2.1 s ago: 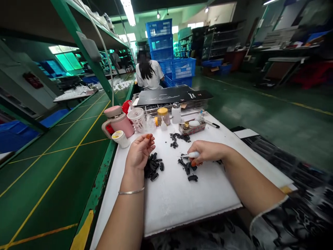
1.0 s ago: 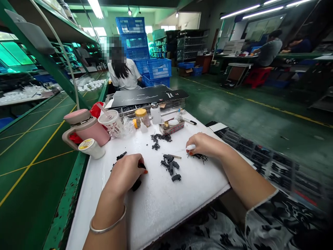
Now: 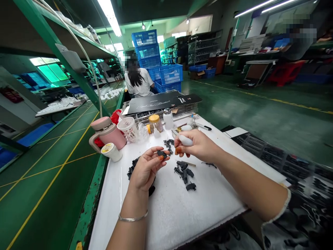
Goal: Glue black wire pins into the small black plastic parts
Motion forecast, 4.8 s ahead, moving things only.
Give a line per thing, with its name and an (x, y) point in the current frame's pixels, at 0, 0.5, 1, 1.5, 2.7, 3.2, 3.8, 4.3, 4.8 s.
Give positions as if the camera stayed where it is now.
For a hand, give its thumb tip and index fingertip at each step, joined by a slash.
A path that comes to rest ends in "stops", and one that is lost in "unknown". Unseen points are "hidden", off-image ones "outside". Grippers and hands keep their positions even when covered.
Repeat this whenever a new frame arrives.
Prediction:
small white glue bottle: (185, 140) (183, 147) (189, 146) (188, 151) (184, 147) (186, 137) (190, 138) stops
small black plastic part: (162, 153) (167, 153) (164, 154) (167, 156) (170, 154) (163, 152) (167, 153) stops
left hand: (164, 157)/(163, 148) (168, 157)/(164, 154) (167, 156)/(165, 153) (171, 158)/(168, 155) (172, 158)/(166, 157) (164, 154)/(157, 144) (166, 156)/(159, 143) stops
right hand: (178, 151)/(176, 149) (171, 157)/(172, 155) (174, 150)/(175, 150) (176, 154)/(176, 152) (173, 154)/(176, 153) (182, 139)/(181, 132) (183, 142)/(184, 139) stops

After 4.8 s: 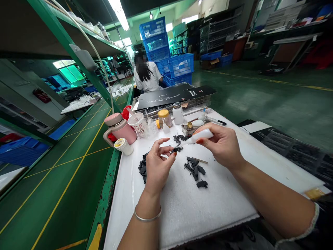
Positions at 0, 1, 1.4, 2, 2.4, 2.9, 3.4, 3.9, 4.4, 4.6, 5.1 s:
small white glue bottle: (202, 135) (206, 126) (192, 145) (207, 130) (203, 135) (200, 140) (198, 145) (196, 148) (195, 141) (195, 140) (197, 145)
small black plastic part: (176, 149) (177, 149) (179, 149) (194, 137) (188, 140) (185, 147) (184, 156) (182, 158) (192, 148) (192, 148) (187, 158)
left hand: (177, 153)/(169, 140) (177, 152)/(169, 140) (183, 155)/(167, 135) (170, 144)/(168, 142) (168, 146)/(171, 147) (179, 146)/(176, 147) (178, 154)/(175, 151) stops
right hand: (194, 139)/(196, 136) (200, 130)/(205, 124) (180, 151)/(183, 152) (194, 132)/(198, 138) (190, 136)/(194, 141) (186, 144)/(190, 149) (183, 152)/(191, 157) (182, 156)/(190, 160) (191, 148)/(198, 151) (191, 148)/(200, 151) (186, 154)/(194, 158)

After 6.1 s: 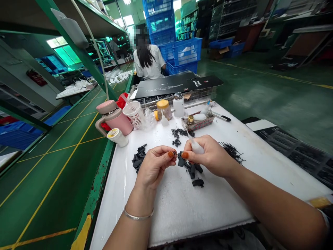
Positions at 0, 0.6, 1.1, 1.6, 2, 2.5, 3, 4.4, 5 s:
small white glue bottle: (197, 147) (197, 148) (195, 150) (194, 152) (193, 153) (195, 146) (197, 137) (222, 136) (187, 154)
small black plastic part: (181, 160) (181, 160) (182, 162) (181, 166) (180, 167) (185, 162) (188, 158) hidden hidden
left hand: (175, 152)/(175, 152) (175, 151)/(177, 156) (178, 153)/(177, 159) (177, 159)/(176, 162) (178, 160)/(174, 164) (164, 146)/(164, 150) (157, 162)/(158, 159) (170, 153)/(171, 145) (171, 155)/(168, 149)
right hand: (179, 157)/(190, 161) (180, 157)/(190, 161) (179, 160)/(191, 162) (178, 164)/(189, 164) (178, 165)/(188, 165) (183, 161)/(193, 161) (186, 144)/(197, 145) (207, 141)/(209, 142) (177, 151)/(174, 154)

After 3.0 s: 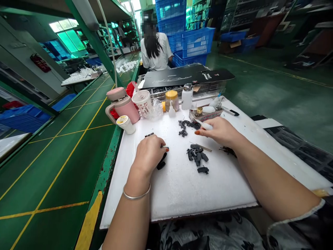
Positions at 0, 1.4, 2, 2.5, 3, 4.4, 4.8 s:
small white glue bottle: (207, 126) (233, 126) (199, 138) (198, 139) (207, 122) (212, 120) (212, 120)
left hand: (165, 148)/(165, 146) (181, 138)/(181, 131) (182, 140)/(179, 135) (184, 140)/(180, 137) (180, 135)/(177, 133) (182, 141)/(183, 139) (183, 141)/(183, 139)
right hand: (195, 133)/(206, 135) (217, 130)/(218, 132) (189, 136)/(187, 137) (188, 138)/(186, 141) (206, 113)/(198, 111) (205, 120)/(208, 123) (206, 120)/(208, 123)

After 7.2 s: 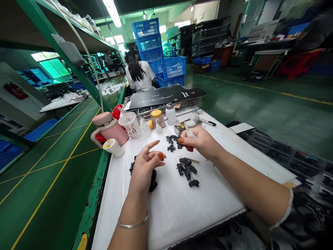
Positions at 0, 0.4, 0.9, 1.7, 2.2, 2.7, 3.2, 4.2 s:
small white glue bottle: (190, 135) (194, 132) (193, 133) (190, 138) (190, 146) (190, 148) (189, 149) (189, 152)
small black plastic part: (180, 144) (185, 137) (183, 140) (181, 145) (179, 152) (178, 155) (177, 156) (177, 158)
left hand: (164, 153)/(159, 142) (149, 146)/(147, 142) (166, 149)/(168, 150) (165, 148)/(167, 150) (171, 150)/(168, 151) (170, 152)/(169, 150) (168, 153)/(165, 153) (171, 154)/(167, 154)
right hand: (177, 141)/(185, 147) (182, 134)/(188, 140) (183, 136)/(188, 143) (180, 141)/(185, 147) (178, 150)/(185, 155) (178, 151)/(184, 157) (177, 153)/(184, 159) (177, 155)/(184, 162)

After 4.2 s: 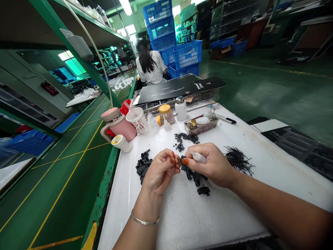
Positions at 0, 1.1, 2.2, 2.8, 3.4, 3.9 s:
small white glue bottle: (199, 158) (199, 161) (198, 160) (198, 161) (197, 160) (194, 163)

